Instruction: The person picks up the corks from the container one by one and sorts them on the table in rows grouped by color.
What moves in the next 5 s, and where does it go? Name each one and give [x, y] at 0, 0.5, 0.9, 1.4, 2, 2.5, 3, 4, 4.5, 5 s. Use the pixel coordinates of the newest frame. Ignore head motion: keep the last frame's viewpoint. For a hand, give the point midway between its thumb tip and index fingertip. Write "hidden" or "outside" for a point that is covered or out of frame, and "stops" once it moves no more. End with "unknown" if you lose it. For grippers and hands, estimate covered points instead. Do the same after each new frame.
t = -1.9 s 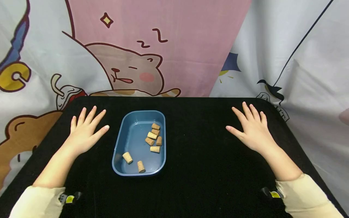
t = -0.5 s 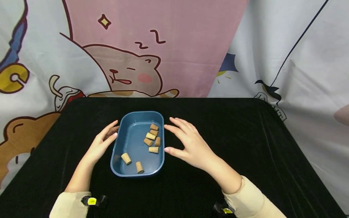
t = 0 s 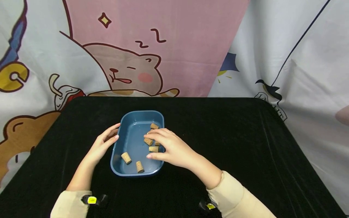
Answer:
light tan cork: [140, 167] [140, 167] [140, 167] [140, 167] [139, 167] [138, 167] [135, 158] [155, 129] [172, 119] [179, 120]
right hand: [149, 147] [141, 156] [140, 162] [141, 165] [142, 167] [142, 166] [139, 157] [161, 132] [177, 123] [183, 123]

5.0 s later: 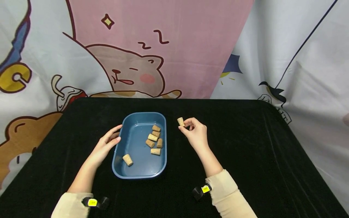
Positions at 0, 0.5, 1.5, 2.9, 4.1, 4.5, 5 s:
light tan cork: [128, 160] [128, 160] [128, 160] [128, 160] [127, 160] [127, 158] [128, 152]
right hand: [186, 125] [187, 129] [186, 130] [137, 153] [131, 160] [130, 159] [131, 154]

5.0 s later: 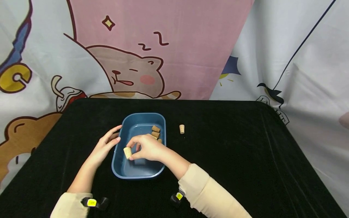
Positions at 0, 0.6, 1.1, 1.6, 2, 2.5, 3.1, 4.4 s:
light tan cork: [128, 153] [136, 145] [152, 136] [172, 123] [185, 118] [193, 119] [193, 125] [190, 128]
right hand: [131, 154] [141, 146] [157, 137] [177, 123] [190, 118] [199, 119] [199, 125] [195, 126]

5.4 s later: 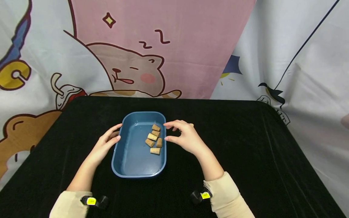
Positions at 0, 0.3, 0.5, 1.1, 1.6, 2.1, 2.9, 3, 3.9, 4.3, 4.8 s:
light tan cork: [155, 151] [155, 151] [155, 151] [155, 151] [155, 151] [155, 151] [154, 150] [154, 150] [153, 142] [158, 138] [163, 132]
right hand: [168, 132] [162, 137] [160, 140] [155, 148] [154, 150] [155, 152] [156, 151] [156, 151] [155, 145] [159, 140] [165, 132]

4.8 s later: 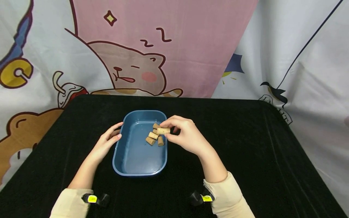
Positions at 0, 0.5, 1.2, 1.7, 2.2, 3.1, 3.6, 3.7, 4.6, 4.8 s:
light tan cork: [164, 131] [175, 122] [193, 111] [205, 111] [208, 115] [201, 126] stops
right hand: [166, 131] [181, 123] [201, 109] [211, 106] [213, 111] [206, 122] [204, 124] [204, 124] [192, 115] [178, 121]

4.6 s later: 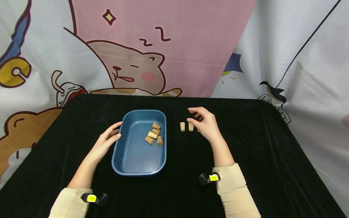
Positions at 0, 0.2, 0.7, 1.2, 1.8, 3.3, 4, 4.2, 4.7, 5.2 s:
light tan cork: [153, 135] [153, 135] [153, 135] [153, 135] [152, 135] [147, 125] [161, 125] [167, 124] [187, 118] [201, 116]
right hand: [192, 115] [177, 120] [160, 129] [155, 133] [155, 135] [152, 125] [166, 126] [173, 124] [193, 119] [207, 117]

